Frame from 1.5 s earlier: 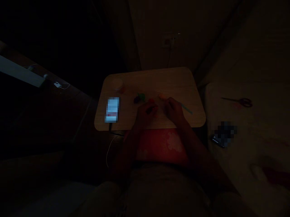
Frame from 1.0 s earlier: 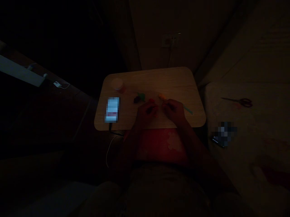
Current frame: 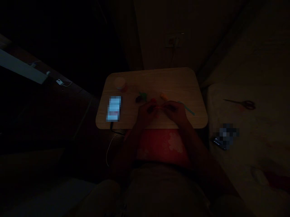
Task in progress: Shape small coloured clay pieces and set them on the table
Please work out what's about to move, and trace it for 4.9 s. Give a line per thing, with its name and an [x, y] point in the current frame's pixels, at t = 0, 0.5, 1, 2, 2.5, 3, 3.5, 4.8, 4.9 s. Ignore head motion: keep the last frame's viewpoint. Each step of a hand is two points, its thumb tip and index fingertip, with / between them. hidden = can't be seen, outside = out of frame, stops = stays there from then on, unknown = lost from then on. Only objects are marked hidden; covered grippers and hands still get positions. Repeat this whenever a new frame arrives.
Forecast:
right hand: [161, 108]/[162, 107] [161, 109]/[161, 108] [161, 108]/[161, 107] [161, 107]/[160, 106] [162, 107]/[164, 106] [161, 108]/[164, 105] [162, 108]/[161, 106] [163, 106]/[163, 101] [163, 106]/[163, 101]

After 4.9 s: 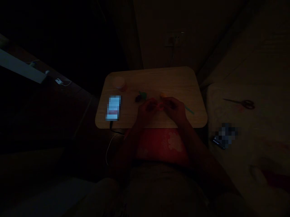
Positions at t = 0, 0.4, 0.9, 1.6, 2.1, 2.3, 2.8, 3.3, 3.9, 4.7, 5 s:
orange-red clay ring: [159, 106] [158, 106] [159, 108] [142, 106] stops
red clay lump: [153, 100] [153, 100] [153, 100] [153, 100] [153, 100] [153, 100] [153, 100] [153, 100] [161, 102] [165, 107] [165, 106]
left hand: [160, 107]/[157, 102] [161, 109]/[158, 103] [162, 110]/[161, 104] [144, 108]/[142, 102] [155, 108]/[156, 105] [160, 107]/[162, 106] [159, 108]/[160, 108] [156, 101]/[154, 97] [162, 104]/[162, 100] [165, 108]/[165, 104] [165, 108]/[167, 102]
right hand: [162, 105]/[162, 101] [164, 102]/[163, 102] [159, 108]/[161, 105] [165, 104]/[167, 97] [165, 105]/[169, 98] [164, 107]/[166, 98] [163, 108]/[165, 100] [168, 102]/[168, 101] [163, 104]/[161, 102] [166, 108]/[161, 107] [164, 107]/[161, 104]

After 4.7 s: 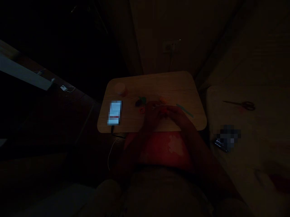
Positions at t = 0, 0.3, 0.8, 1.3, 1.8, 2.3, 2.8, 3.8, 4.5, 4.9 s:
left hand: [164, 112]/[165, 108] [165, 112]/[166, 105] [165, 111]/[163, 111] [163, 109]/[160, 114] [163, 110]/[161, 115] [138, 106]/[135, 109] [143, 107]/[140, 109] [162, 114]/[161, 118] [163, 113]/[165, 109] [164, 115]/[168, 107]
right hand: [165, 112]/[161, 111] [164, 111]/[161, 108] [163, 110]/[161, 111] [162, 110]/[162, 115] [162, 111]/[163, 115] [160, 111]/[163, 116] [160, 111]/[163, 117] [158, 113]/[162, 120] [163, 110]/[162, 115] [163, 111]/[163, 116]

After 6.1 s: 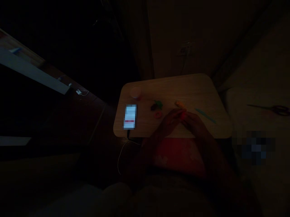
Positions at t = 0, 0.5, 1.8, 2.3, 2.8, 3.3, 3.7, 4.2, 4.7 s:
left hand: [182, 119]/[187, 111] [178, 113]/[182, 114] [182, 116]/[184, 112] [184, 120]/[184, 109] [183, 118]/[183, 112] stops
right hand: [182, 115]/[180, 119] [180, 115]/[177, 122] [181, 114]/[178, 116] [180, 115]/[182, 115] [181, 116]/[181, 110] [183, 117]/[180, 110] [181, 115]/[179, 110] [182, 116]/[179, 110] [184, 115]/[182, 108]

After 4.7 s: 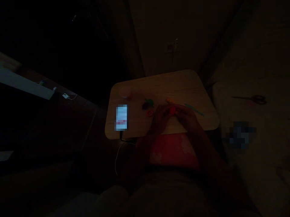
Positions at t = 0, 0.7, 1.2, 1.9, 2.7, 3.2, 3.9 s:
red clay lump: [173, 110] [173, 111] [174, 112] [169, 113] [169, 113] [168, 115] [172, 114]
left hand: [173, 113]/[173, 107] [174, 115]/[174, 109] [175, 117]/[175, 109] [171, 114]/[173, 114] [170, 114]/[171, 114] [170, 113]/[170, 120] [171, 113]/[171, 122]
right hand: [174, 112]/[172, 105] [173, 112]/[171, 108] [171, 112]/[170, 108] [172, 112]/[168, 108] [170, 113]/[170, 111] [168, 117]/[168, 117] [172, 111]/[173, 117]

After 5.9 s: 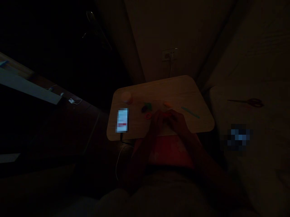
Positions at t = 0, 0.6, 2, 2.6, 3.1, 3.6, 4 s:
red clay lump: [165, 116] [167, 116] [170, 116] [172, 110] [172, 111] [172, 110] [168, 112]
left hand: [164, 111]/[163, 118] [168, 114]/[165, 118] [168, 116]/[165, 118] [166, 117]/[163, 115] [171, 117]/[165, 111] [164, 112]/[165, 117] [165, 114]/[164, 109]
right hand: [165, 116]/[164, 116] [168, 113]/[169, 120] [178, 107]/[176, 111] [170, 112]/[171, 108] [169, 112]/[170, 110] [171, 111]/[168, 109] [167, 113]/[168, 112]

